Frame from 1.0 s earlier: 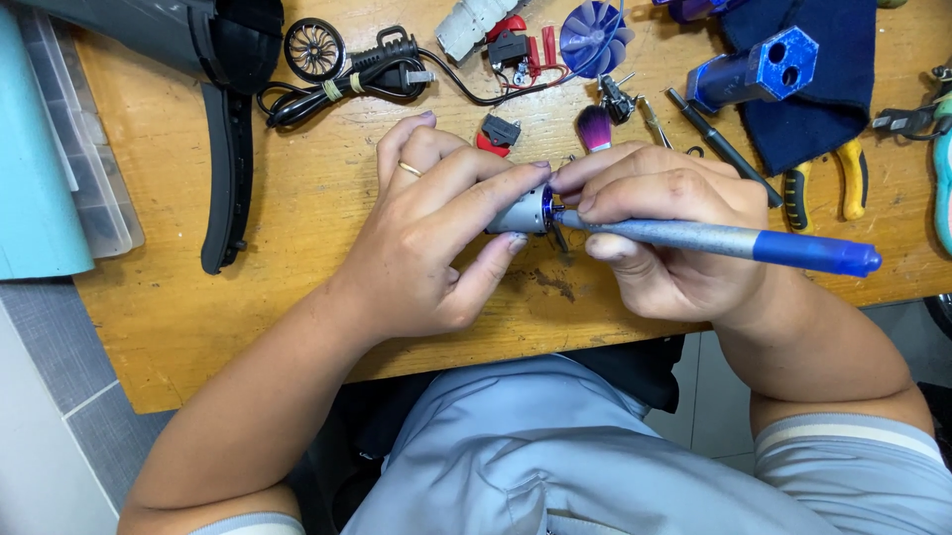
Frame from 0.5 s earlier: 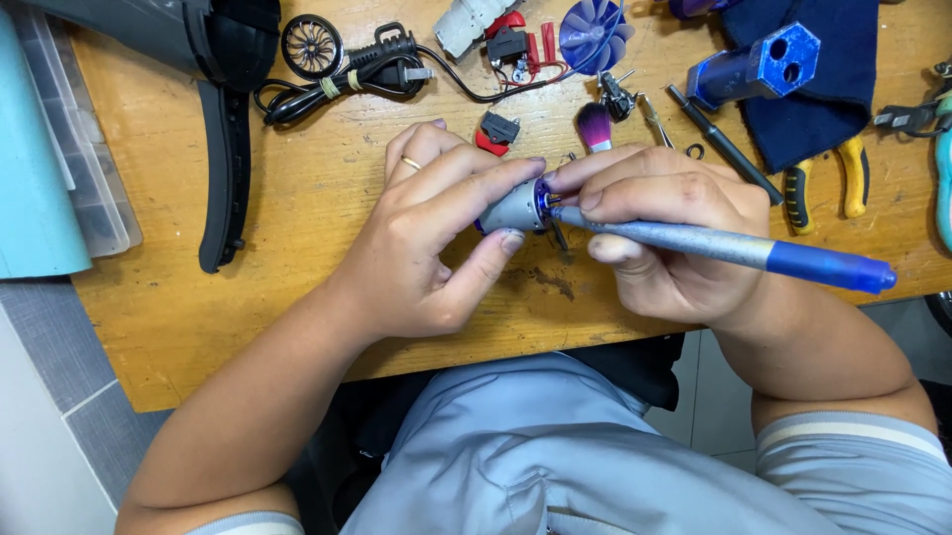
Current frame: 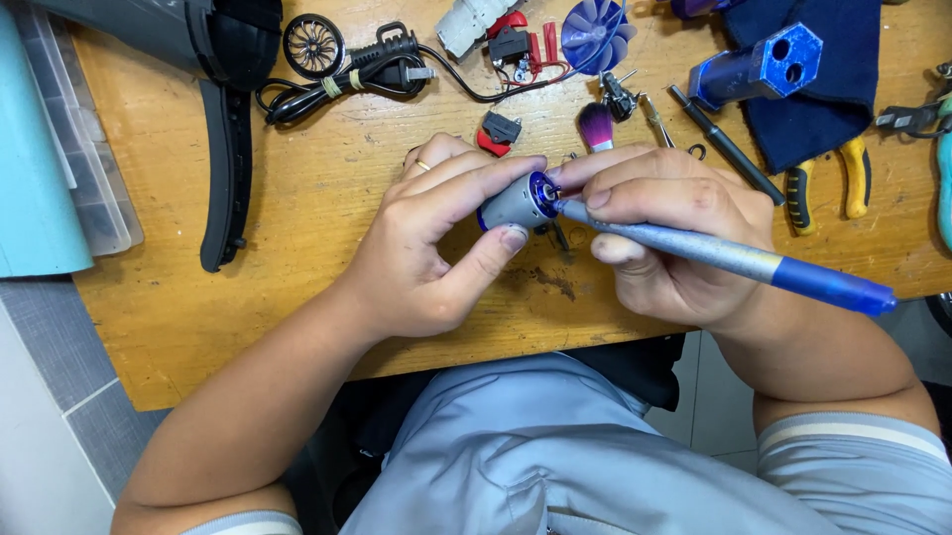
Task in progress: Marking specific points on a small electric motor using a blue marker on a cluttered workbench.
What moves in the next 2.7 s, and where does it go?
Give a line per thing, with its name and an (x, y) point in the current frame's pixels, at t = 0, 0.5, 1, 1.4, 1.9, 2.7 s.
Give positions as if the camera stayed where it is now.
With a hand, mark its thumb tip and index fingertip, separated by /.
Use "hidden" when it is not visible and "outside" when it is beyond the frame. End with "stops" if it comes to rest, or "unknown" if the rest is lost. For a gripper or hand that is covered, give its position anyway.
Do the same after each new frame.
small grey motor with blue end: (519, 205) (528, 207) (538, 214) (539, 222) (537, 231) (534, 224)
blue and silver marker: (726, 254) (740, 258) (754, 242) (768, 221) (763, 284) (753, 282)
left hand: (519, 229)/(534, 163) (520, 232)/(541, 167) (524, 242)/(554, 179) (518, 226)/(553, 184) (527, 228)/(545, 199) (524, 232)/(539, 192)
right hand: (607, 248)/(604, 204) (618, 246)/(614, 205) (622, 240)/(615, 202) (656, 241)/(639, 206) (636, 281)/(627, 240) (629, 281)/(619, 238)

